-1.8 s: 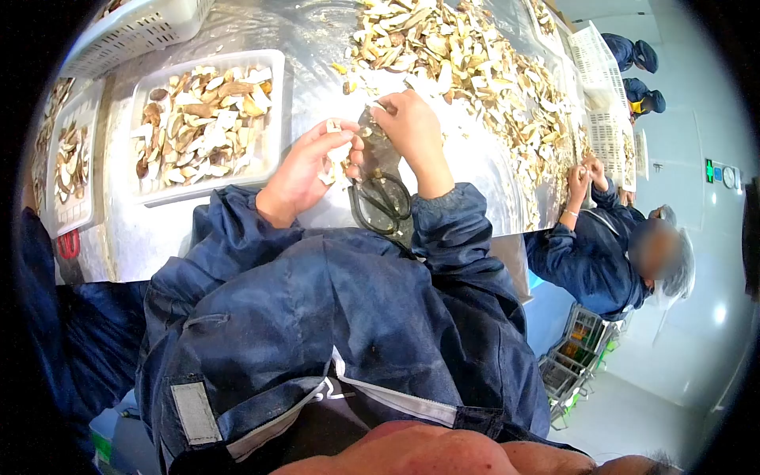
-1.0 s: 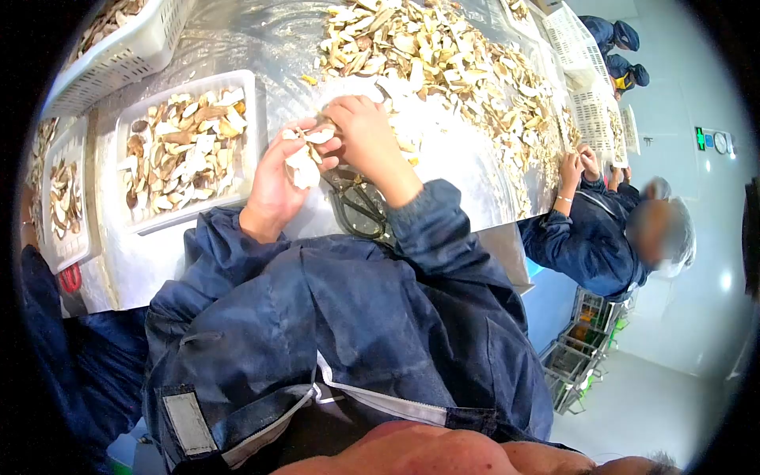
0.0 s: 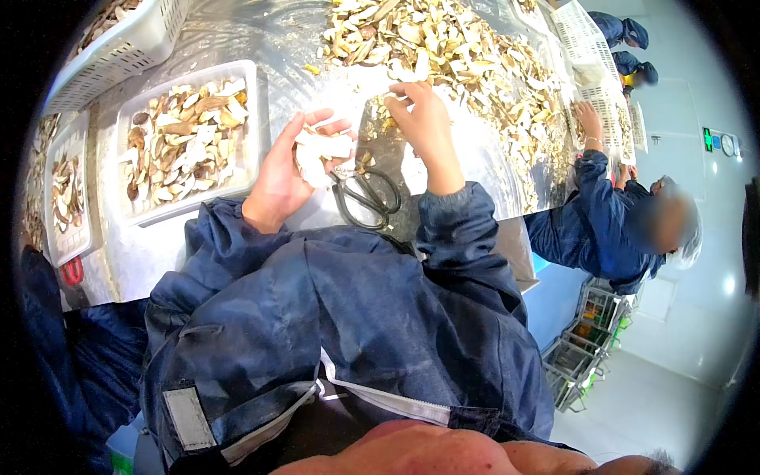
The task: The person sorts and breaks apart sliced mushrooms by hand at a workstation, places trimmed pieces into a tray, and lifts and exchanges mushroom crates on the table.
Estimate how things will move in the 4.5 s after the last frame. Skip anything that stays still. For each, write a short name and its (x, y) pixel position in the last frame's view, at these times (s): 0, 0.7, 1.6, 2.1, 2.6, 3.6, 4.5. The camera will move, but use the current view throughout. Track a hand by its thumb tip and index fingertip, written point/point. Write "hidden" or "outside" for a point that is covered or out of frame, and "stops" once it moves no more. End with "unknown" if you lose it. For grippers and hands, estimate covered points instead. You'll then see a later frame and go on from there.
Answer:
left hand: (297, 115)/(333, 114) (317, 135)/(332, 123) stops
right hand: (387, 100)/(394, 89) (412, 93)/(408, 92) (406, 126)/(411, 124) (385, 107)/(385, 109) (391, 118)/(392, 110) (416, 80)/(424, 78) (344, 144)/(343, 145)

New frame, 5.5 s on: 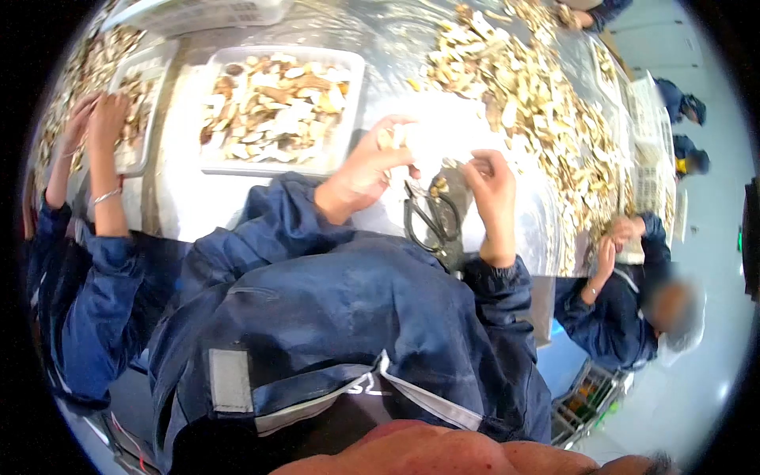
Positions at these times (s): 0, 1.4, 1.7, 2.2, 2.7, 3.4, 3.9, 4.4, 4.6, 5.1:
handful of cream and yellow mushroom slices: hidden hidden (484, 131) (477, 141) (446, 156) (439, 156) (439, 159) (428, 152) (424, 158) (409, 166)
left hand: (416, 155)/(419, 125) (400, 112)/(411, 106) (425, 148)/(432, 138) (428, 155)/(434, 146) (422, 141)/(431, 141) (430, 162)/(435, 157) (426, 157)/(432, 160) (424, 154)/(432, 151) (424, 156)/(433, 148) (423, 151)/(424, 157)
right hand: (470, 166)/(473, 156) (498, 131)/(504, 127) (487, 141)/(495, 134) (487, 152)/(496, 148) (459, 171)/(467, 161) (443, 159)/(441, 163) (444, 163)/(439, 163) (499, 174)/(507, 169) (509, 136)/(518, 137) (500, 141)/(500, 145)

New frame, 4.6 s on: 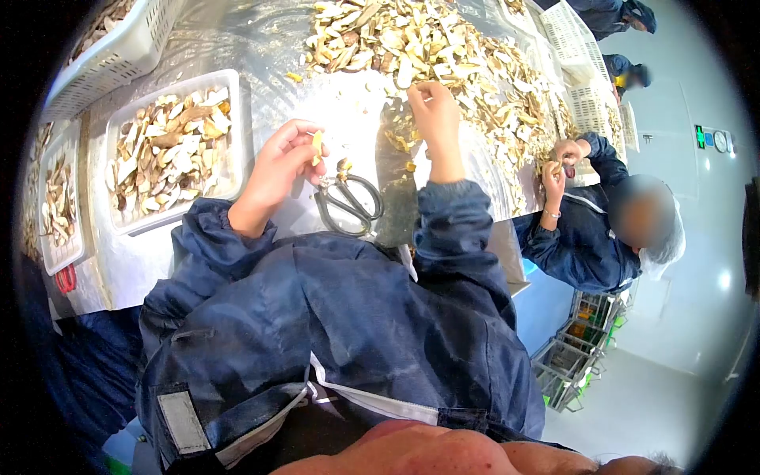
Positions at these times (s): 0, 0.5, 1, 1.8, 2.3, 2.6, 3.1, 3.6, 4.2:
handful of cream and yellow mushroom slices: (317, 145) (302, 158) (308, 154) (298, 154) (301, 157) (301, 161) (294, 150) (300, 161) (299, 161)
left hand: (315, 143)/(324, 131) (311, 139)/(315, 144) (306, 129)/(321, 123) (298, 129)/(316, 137) (307, 131)/(324, 133) (313, 134)/(330, 137) (319, 146)/(322, 144) (317, 143)/(320, 149) (313, 146)/(320, 143)
right hand: (409, 92)/(421, 89) (400, 100)/(403, 104) (340, 138)/(348, 138) (401, 94)/(408, 99) (360, 122)/(373, 121) (339, 148)/(348, 137) (336, 142)/(336, 137) (386, 123)/(387, 119) (393, 112)/(399, 111)

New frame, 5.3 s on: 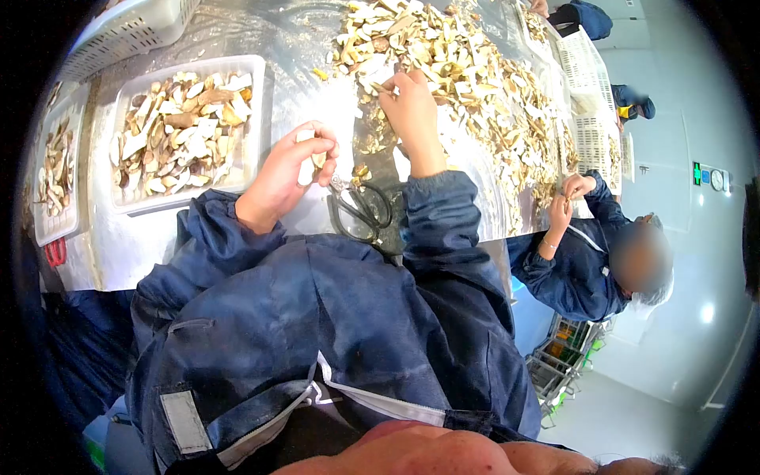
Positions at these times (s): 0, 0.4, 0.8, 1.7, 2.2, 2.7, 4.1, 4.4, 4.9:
black-handled scissors: (349, 199) (349, 199) (349, 199) (349, 199) (349, 199) (349, 199) (349, 199) (337, 192) (365, 182)
handful of cream and yellow mushroom slices: (310, 160) (311, 159) (309, 160) (313, 169) (317, 167) (325, 173) (310, 160) (306, 155) (303, 155)
left hand: (328, 143)/(332, 141) (327, 141)/(331, 135) (325, 131)/(334, 127) (323, 137)/(337, 136) (325, 141)/(339, 133) (341, 149)/(349, 156) (323, 130)/(325, 129) (322, 131)/(318, 127) (316, 129)/(311, 124)
right hand: (385, 93)/(390, 86) (387, 112)/(386, 116) (366, 115)/(365, 116) (387, 94)/(397, 92) (396, 111)/(388, 103) (362, 157)/(359, 165) (364, 171)/(370, 158) (354, 209)/(354, 177) (352, 205)/(366, 181)

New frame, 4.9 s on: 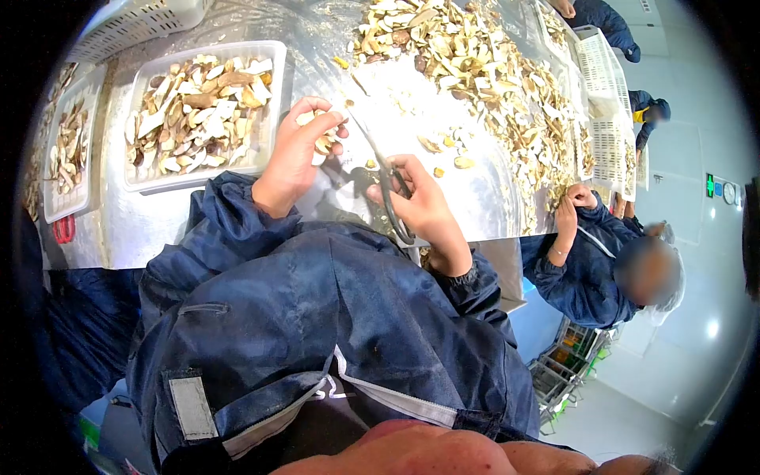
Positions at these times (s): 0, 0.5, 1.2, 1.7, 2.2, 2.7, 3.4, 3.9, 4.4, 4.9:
handful of cream and yellow mushroom slices: (322, 139) (329, 145) (332, 148) (314, 133) (317, 129) (320, 127) (325, 134) (336, 146) (333, 139) (332, 139)
left hand: (336, 114)/(331, 109) (346, 125)/(343, 120) (346, 126)/(344, 122) (325, 111)/(330, 100) (324, 111)/(325, 97) (310, 92)/(334, 91) (320, 105)/(336, 104) (336, 112)/(355, 117) (328, 105)/(351, 110) (324, 105)/(347, 110)
right hand: (368, 191)/(384, 169) (368, 190)/(379, 171) (374, 197)/(382, 175) (374, 185)/(384, 165) (365, 95)/(379, 92) (359, 77)/(360, 79) (383, 78)/(381, 82) (395, 82)/(399, 81) (367, 91)/(363, 93) (381, 67)/(385, 64)

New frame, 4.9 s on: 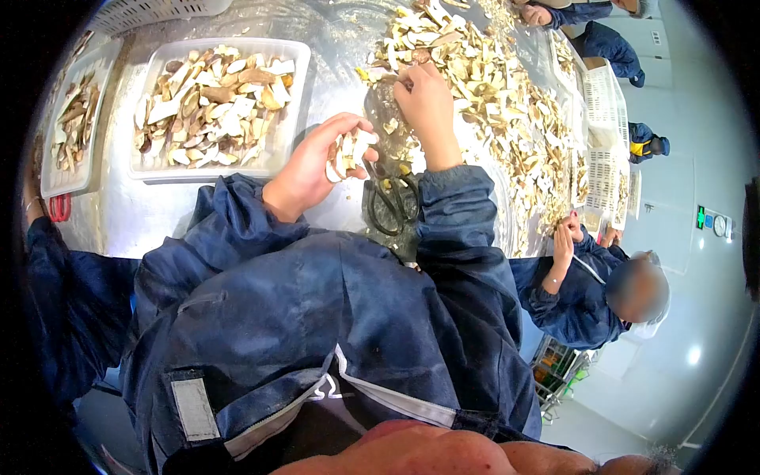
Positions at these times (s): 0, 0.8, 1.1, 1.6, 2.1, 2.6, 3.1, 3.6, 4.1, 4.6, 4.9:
handful of cream and yellow mushroom slices: (349, 153) (348, 148) (349, 148) (346, 143) (346, 144) (346, 143) (343, 142) (342, 138) (345, 142) (341, 137) (347, 141)
left hand: (346, 118)/(367, 126) (340, 111)/(365, 123) (341, 111)/(367, 123) (329, 103)/(366, 112) (332, 108)/(363, 115) (332, 106)/(365, 110) (330, 105)/(361, 106) (331, 106)/(361, 103) (338, 109)/(367, 107) (326, 104)/(360, 104) (338, 107)/(364, 107)
right hand: (401, 85)/(405, 82) (396, 113)/(399, 116) (422, 87)/(425, 89) (389, 88)/(389, 89) (407, 88)/(404, 87) (398, 80)/(396, 83) (397, 92)/(394, 97) (387, 79)/(389, 76) (386, 60)/(389, 52) (399, 91)/(388, 93) (374, 107)/(368, 108)

